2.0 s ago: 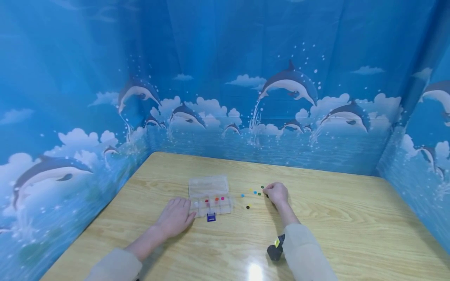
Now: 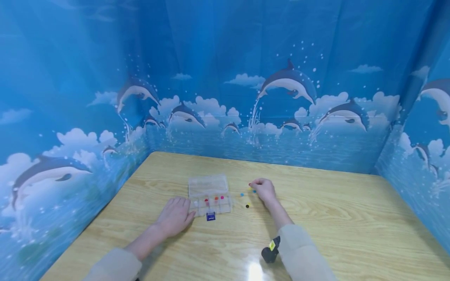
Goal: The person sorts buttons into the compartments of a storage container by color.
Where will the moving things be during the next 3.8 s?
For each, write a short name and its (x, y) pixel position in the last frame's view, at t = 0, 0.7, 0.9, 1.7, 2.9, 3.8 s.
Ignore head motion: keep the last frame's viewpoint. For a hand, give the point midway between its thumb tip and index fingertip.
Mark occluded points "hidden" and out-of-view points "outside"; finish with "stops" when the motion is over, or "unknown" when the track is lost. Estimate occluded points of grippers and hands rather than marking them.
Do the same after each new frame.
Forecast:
pink button: (250, 184) (240, 185) (237, 185) (228, 190) (224, 198) (224, 198)
right hand: (251, 185) (240, 186) (238, 187) (229, 191) (238, 187) (256, 186)

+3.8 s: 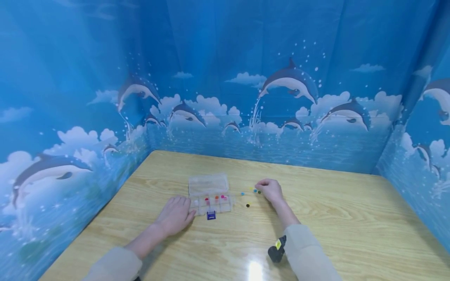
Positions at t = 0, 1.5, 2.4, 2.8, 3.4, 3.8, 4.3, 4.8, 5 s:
light blue button: (255, 191) (255, 191) (255, 191) (253, 189) (244, 186) (238, 187) (229, 190) (219, 192) (214, 193)
right hand: (256, 186) (255, 191) (256, 192) (254, 189) (245, 188) (239, 188) (230, 190) (220, 193) (215, 194)

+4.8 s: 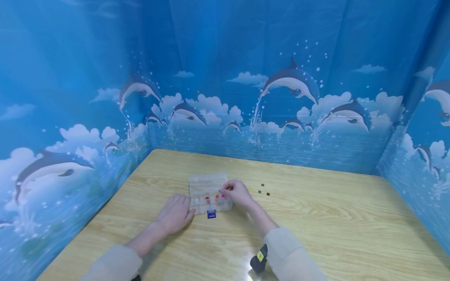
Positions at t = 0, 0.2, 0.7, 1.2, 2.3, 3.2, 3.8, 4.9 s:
light blue button: (220, 191) (215, 192) (205, 197) (198, 198) hidden hidden hidden hidden
right hand: (220, 192) (216, 193) (206, 198) (199, 199) (197, 198) (229, 186) (240, 185) (243, 191)

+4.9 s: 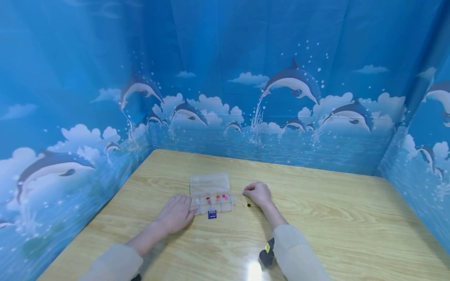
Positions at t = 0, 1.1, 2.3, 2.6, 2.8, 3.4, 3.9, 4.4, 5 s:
light blue button: (244, 194) (244, 194) (244, 190) (242, 188) (239, 188) (232, 187) (227, 188) (218, 190) (210, 193)
right hand: (243, 191) (244, 193) (244, 190) (243, 188) (241, 187) (233, 186) (227, 188) (219, 190) (210, 194)

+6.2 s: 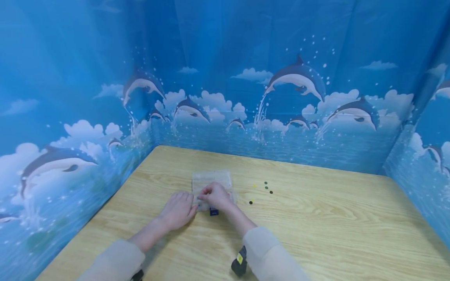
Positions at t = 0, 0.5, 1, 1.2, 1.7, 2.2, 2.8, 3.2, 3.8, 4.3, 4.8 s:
right hand: (198, 198) (201, 195) (209, 191) (216, 186) (234, 180) (250, 176) (265, 176) (266, 179) (266, 182) stops

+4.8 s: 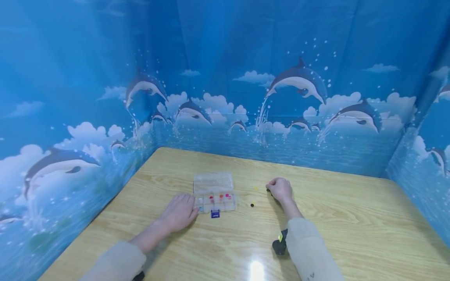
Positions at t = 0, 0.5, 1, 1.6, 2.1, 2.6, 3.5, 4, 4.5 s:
dark green button: (266, 187) (266, 185) (260, 182) (251, 181) (242, 181) (233, 181) (219, 190) (213, 193) (210, 196)
right hand: (268, 186) (268, 185) (262, 182) (252, 181) (243, 181) (234, 182) (220, 189) (213, 193) (210, 196)

